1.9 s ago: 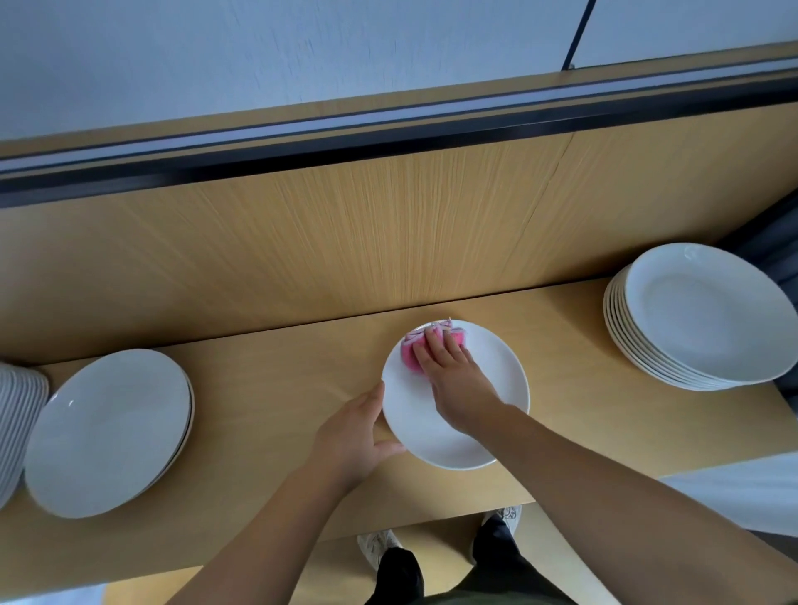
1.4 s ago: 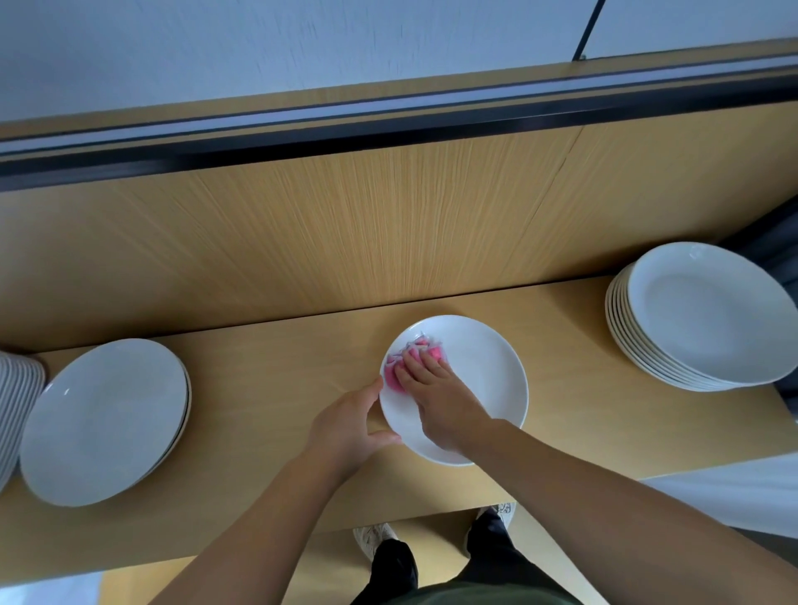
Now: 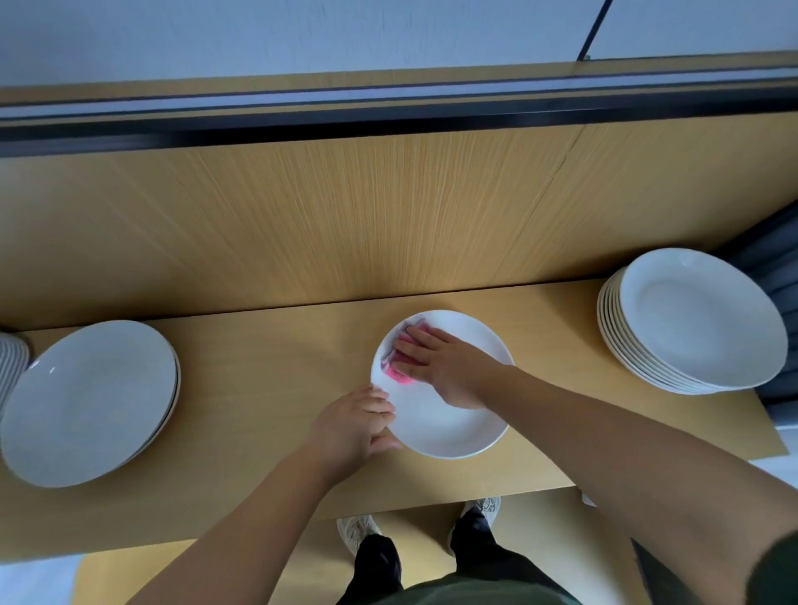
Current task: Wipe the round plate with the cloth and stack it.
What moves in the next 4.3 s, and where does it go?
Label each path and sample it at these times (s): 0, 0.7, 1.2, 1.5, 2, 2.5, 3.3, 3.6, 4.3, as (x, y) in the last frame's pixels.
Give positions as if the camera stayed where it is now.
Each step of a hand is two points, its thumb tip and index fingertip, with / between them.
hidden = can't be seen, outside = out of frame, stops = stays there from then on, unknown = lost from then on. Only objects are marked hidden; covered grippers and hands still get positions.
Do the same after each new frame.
pink cloth: (404, 357) (477, 375) (447, 396) (433, 351) (435, 417) (469, 433) (562, 363) (567, 342) (536, 288)
round white plate: (443, 384) (442, 383) (444, 383) (444, 383) (444, 382) (445, 384) (447, 381) (450, 378) (474, 362)
left hand: (402, 443)/(390, 422) (406, 441)/(391, 432) (408, 439)/(393, 419) (400, 438)/(386, 425) (401, 441)/(385, 435) (411, 426)/(398, 398) (489, 422)/(488, 416) (481, 420)/(491, 415) (463, 330)/(455, 336)
right hand: (435, 384)/(398, 364) (494, 418)/(466, 388) (465, 395)/(429, 385) (436, 371)/(415, 339) (445, 442)/(416, 407) (487, 435)/(453, 421) (566, 361)/(572, 379) (573, 340)/(572, 353) (552, 289)/(534, 293)

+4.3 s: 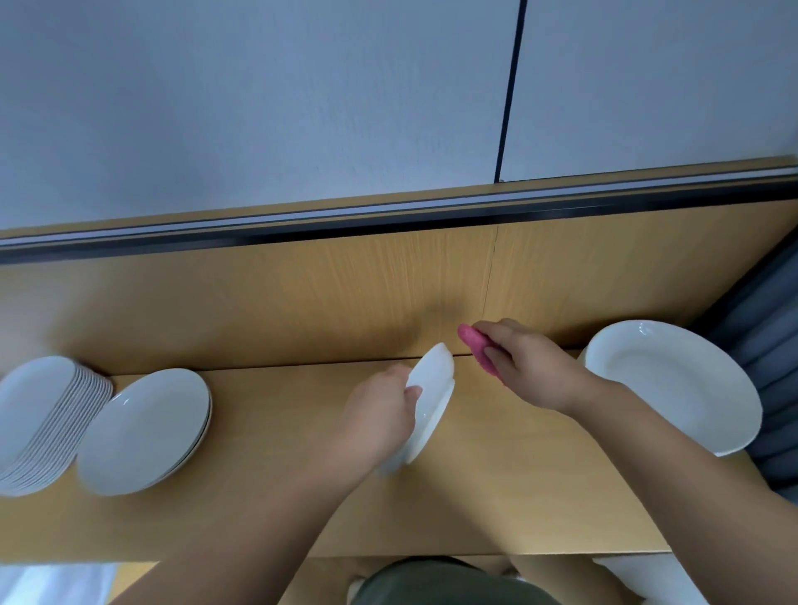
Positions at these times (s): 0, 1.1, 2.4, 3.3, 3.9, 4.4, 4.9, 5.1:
pink cloth: (476, 346) (305, 379) (359, 385) (378, 428) (372, 387) (388, 440) (389, 404) (375, 435)
round white plate: (424, 405) (336, 436) (335, 434) (326, 434) (343, 428) (340, 428) (341, 416) (342, 417)
left hand: (413, 377)/(411, 383) (312, 449)/(300, 390) (306, 451)/(294, 398) (309, 458)/(290, 398) (310, 454)/(301, 400) (313, 460)/(300, 402) (315, 443)/(297, 396) (315, 444)/(296, 397)
right hand: (489, 347)/(476, 350) (312, 378)/(296, 372) (358, 386)/(351, 375) (373, 443)/(376, 409) (366, 383)/(360, 379) (384, 451)/(392, 421) (389, 408)/(380, 393) (377, 452)/(369, 416)

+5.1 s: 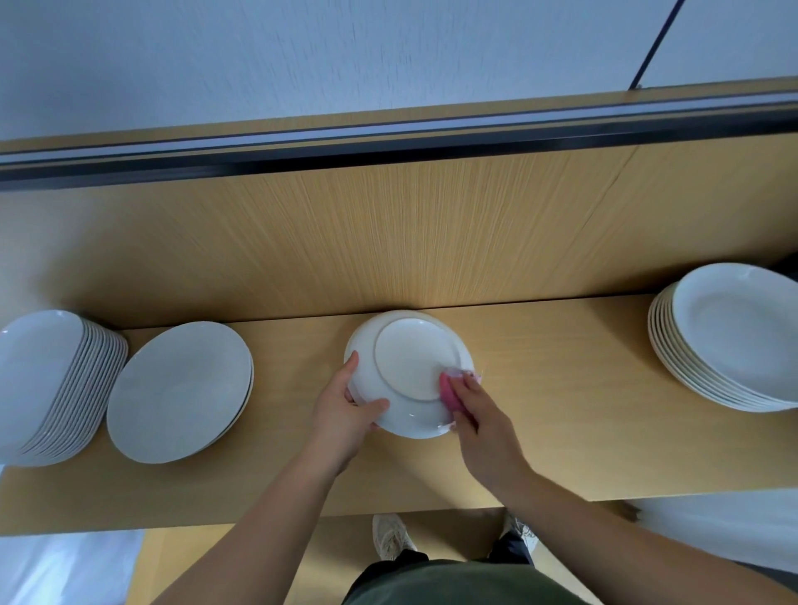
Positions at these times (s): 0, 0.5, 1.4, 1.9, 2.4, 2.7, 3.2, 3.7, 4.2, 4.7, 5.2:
pink cloth: (451, 392) (419, 375) (401, 358) (482, 356) (542, 330) (549, 324) (484, 346) (394, 348) (349, 355) (331, 361) (330, 371)
round white plate: (410, 373) (410, 372) (406, 365) (420, 358) (489, 358) (467, 340) (351, 371) (188, 389) (151, 400) (147, 404) (144, 405)
left hand: (386, 403)/(355, 352) (390, 403)/(358, 353) (391, 398)/(360, 351) (398, 378)/(378, 342) (455, 353)/(449, 323) (421, 367)/(417, 324) (341, 430)/(359, 392) (211, 467)/(224, 413) (184, 497)/(201, 434) (184, 450)/(213, 410) (193, 444)/(215, 395)
right hand: (454, 408)/(444, 372) (426, 395)/(412, 370) (408, 377)/(386, 350) (495, 364)/(468, 341) (555, 342)/(526, 320) (565, 335)/(534, 313) (503, 355)/(468, 335) (421, 357)/(379, 339) (375, 366)/(336, 349) (357, 369)/(317, 352) (355, 380)/(312, 363)

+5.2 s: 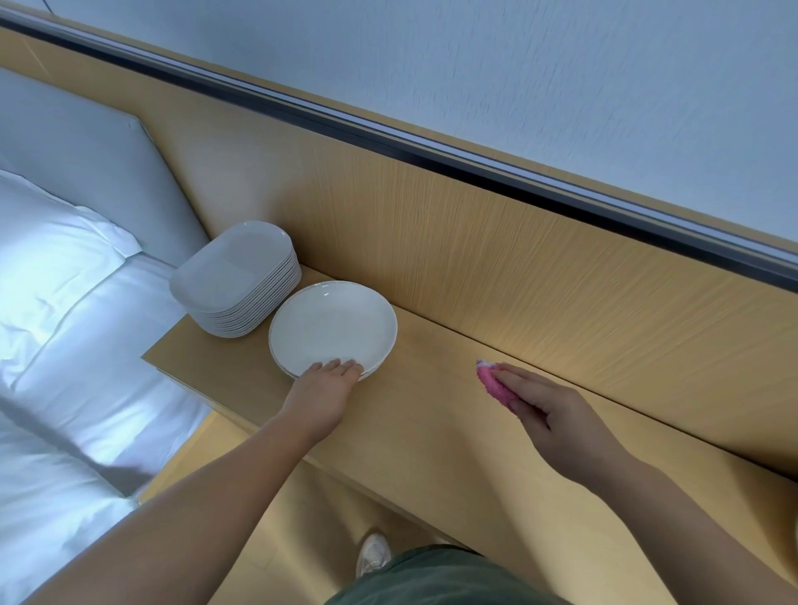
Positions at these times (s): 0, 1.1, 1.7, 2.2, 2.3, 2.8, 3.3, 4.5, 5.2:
pink cloth: (495, 383) outside outside outside outside outside outside (620, 429) (579, 426)
round white plate: outside outside outside outside outside outside (665, 487) (596, 483) (592, 483)
left hand: (332, 379)/(360, 350) (689, 462)/(671, 452) outside outside outside outside (591, 436)/(600, 440) (543, 478)/(544, 428) (537, 491)/(534, 423)
right hand: (510, 402)/(486, 368) outside outside outside outside outside outside (632, 442)/(617, 410) (569, 452)/(574, 413)

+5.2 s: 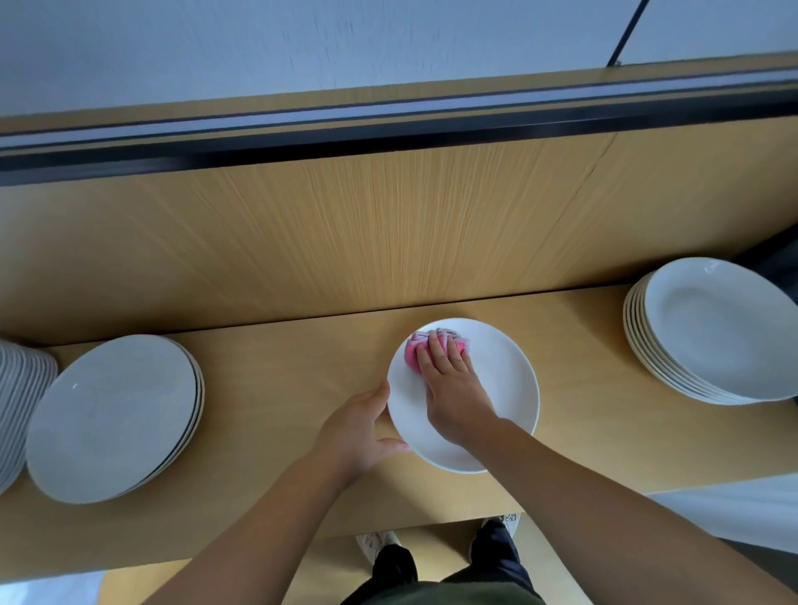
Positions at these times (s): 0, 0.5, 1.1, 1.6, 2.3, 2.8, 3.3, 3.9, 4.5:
pink cloth: (431, 349) (411, 394) (452, 454) (419, 365) (493, 385) (468, 416) (436, 392) (482, 391) (558, 384)
left hand: (413, 441)/(390, 373) (411, 432)/(390, 361) (414, 432)/(393, 359) (413, 454)/(402, 432) (419, 446)/(393, 437) (417, 441)/(399, 429) (419, 436)/(404, 432) (424, 441)/(397, 435) (515, 461)/(493, 415)
right hand: (431, 380)/(423, 339) (417, 421)/(395, 386) (469, 457)/(435, 448) (451, 382)/(413, 371) (500, 409)/(486, 368) (475, 417)/(451, 401) (451, 428)/(422, 390) (497, 414)/(468, 377) (586, 395)/(544, 367)

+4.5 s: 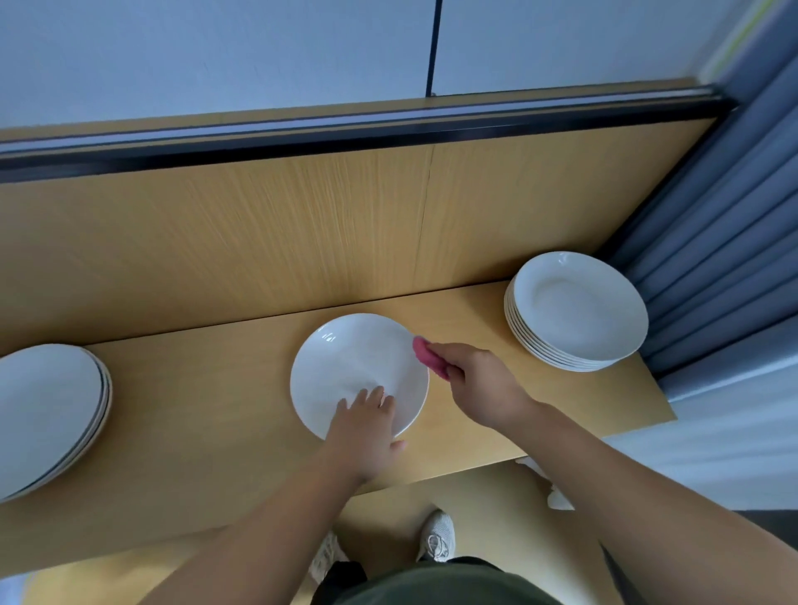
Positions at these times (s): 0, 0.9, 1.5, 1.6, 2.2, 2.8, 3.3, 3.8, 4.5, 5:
pink cloth: (429, 357) (428, 297) (365, 303) (353, 304) (282, 311) (306, 317) (348, 362) (327, 327) (351, 362) (344, 339)
round white plate: (359, 379) (352, 345) (309, 368) (304, 369) (296, 373) (293, 380) (291, 386) (296, 372) (293, 369) (291, 359)
left hand: (405, 434)/(390, 396) (343, 319)/(339, 330) (286, 333)/(282, 304) (291, 352)/(278, 298) (273, 389)/(261, 318) (266, 398)/(249, 335) (264, 407)/(244, 345) (269, 397)/(249, 347) (266, 386)/(242, 341) (260, 379)/(239, 334)
right hand: (452, 365)/(418, 344) (458, 313)/(421, 277) (396, 324)/(358, 288) (383, 320)/(344, 288) (306, 315)/(271, 294) (305, 317)/(299, 307) (352, 379)/(343, 345) (326, 326)/(316, 316) (354, 384)/(353, 344) (354, 352)/(333, 324)

